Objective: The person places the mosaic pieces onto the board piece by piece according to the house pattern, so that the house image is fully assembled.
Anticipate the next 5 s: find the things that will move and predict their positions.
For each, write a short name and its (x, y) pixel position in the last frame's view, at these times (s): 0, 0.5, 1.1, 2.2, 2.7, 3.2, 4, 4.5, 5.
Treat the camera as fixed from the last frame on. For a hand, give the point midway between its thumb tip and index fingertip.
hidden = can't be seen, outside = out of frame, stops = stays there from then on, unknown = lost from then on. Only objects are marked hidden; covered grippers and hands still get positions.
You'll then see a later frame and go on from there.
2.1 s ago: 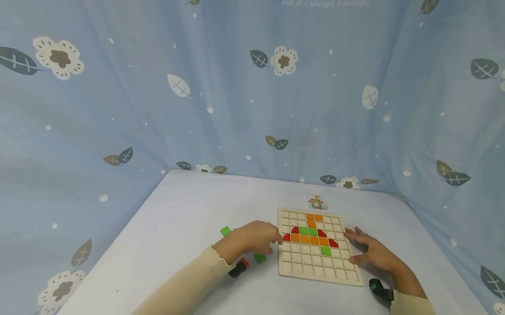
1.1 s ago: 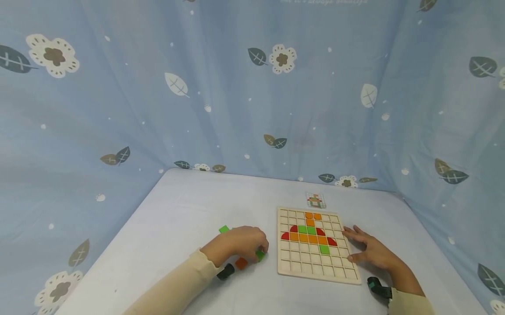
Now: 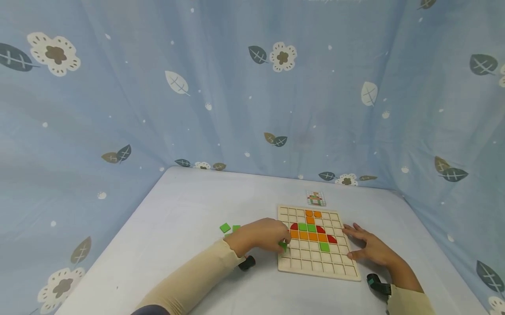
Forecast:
green square tile: (283, 244) (301, 245) (315, 248) (329, 255) stops
left hand: (283, 253) (302, 252) (316, 258) (333, 265) (330, 265) (329, 265) (292, 248) (268, 242) (246, 234)

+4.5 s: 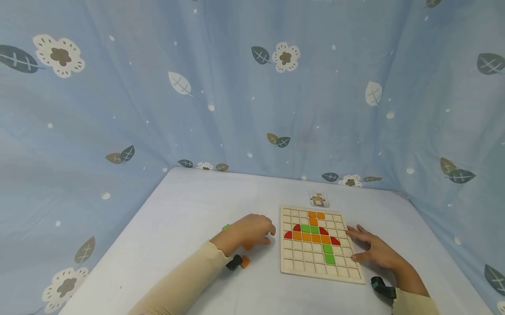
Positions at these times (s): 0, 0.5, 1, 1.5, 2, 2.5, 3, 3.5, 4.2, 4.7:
green square tile: (239, 229) (239, 228) (238, 227) (237, 228) (250, 228) (264, 231) (281, 236) (304, 247) (329, 265) (335, 270)
left hand: (270, 243) (249, 235) (239, 234) (237, 233) (248, 232) (262, 236) (280, 242) (304, 254) (329, 273) (338, 280)

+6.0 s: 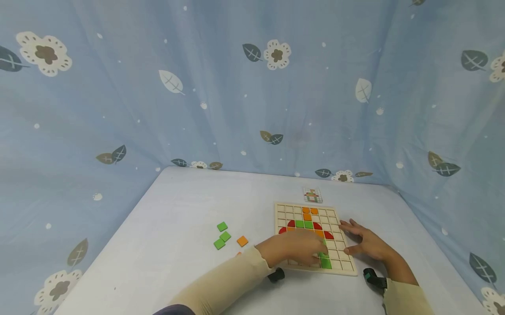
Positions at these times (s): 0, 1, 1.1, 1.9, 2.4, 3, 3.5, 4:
green square tile: (223, 227) (223, 227) (223, 227) (222, 226) (222, 226) (223, 225) (234, 222) (256, 226)
left hand: (322, 264) (282, 242) (277, 240) (235, 230) (219, 230) (220, 230) (233, 225) (256, 230)

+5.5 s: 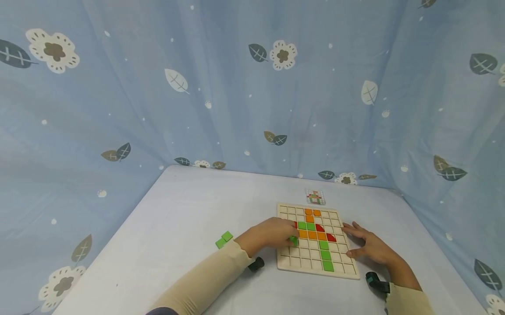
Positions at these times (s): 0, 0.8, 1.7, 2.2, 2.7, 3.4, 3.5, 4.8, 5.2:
green square tile: (227, 236) (227, 236) hidden hidden (228, 233) (227, 232) (228, 232) (261, 234) (275, 243)
left hand: (294, 246) (294, 248) (269, 239) (246, 235) (232, 240) (227, 240) (227, 240) (263, 241) (274, 249)

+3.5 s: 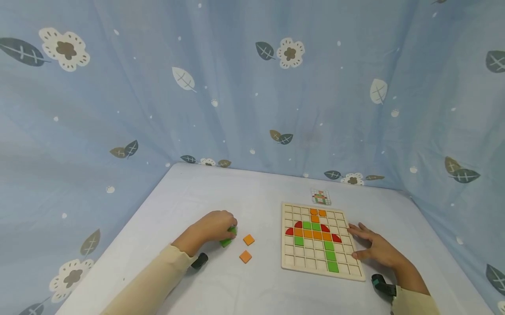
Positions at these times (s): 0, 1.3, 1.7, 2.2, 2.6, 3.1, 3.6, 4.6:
green square tile: (233, 230) (266, 233) (279, 242) (283, 240) (297, 245) (303, 249) (301, 250) (299, 252)
left hand: (232, 238) (267, 240) (278, 248) (283, 246) (295, 254) (304, 259) (301, 260) (286, 254)

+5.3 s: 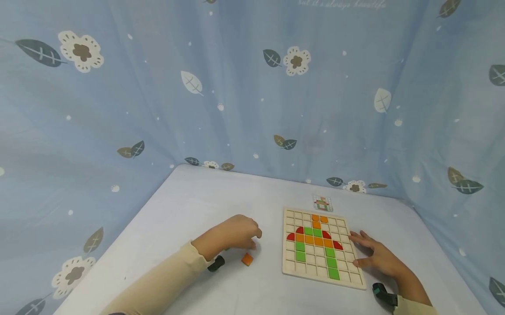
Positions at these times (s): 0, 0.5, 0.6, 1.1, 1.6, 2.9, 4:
green square tile: hidden hidden hidden (227, 242) (226, 242) (264, 249) (298, 265)
left hand: (255, 248) (236, 247) (233, 249) (226, 248) (224, 247) (261, 255) (296, 273)

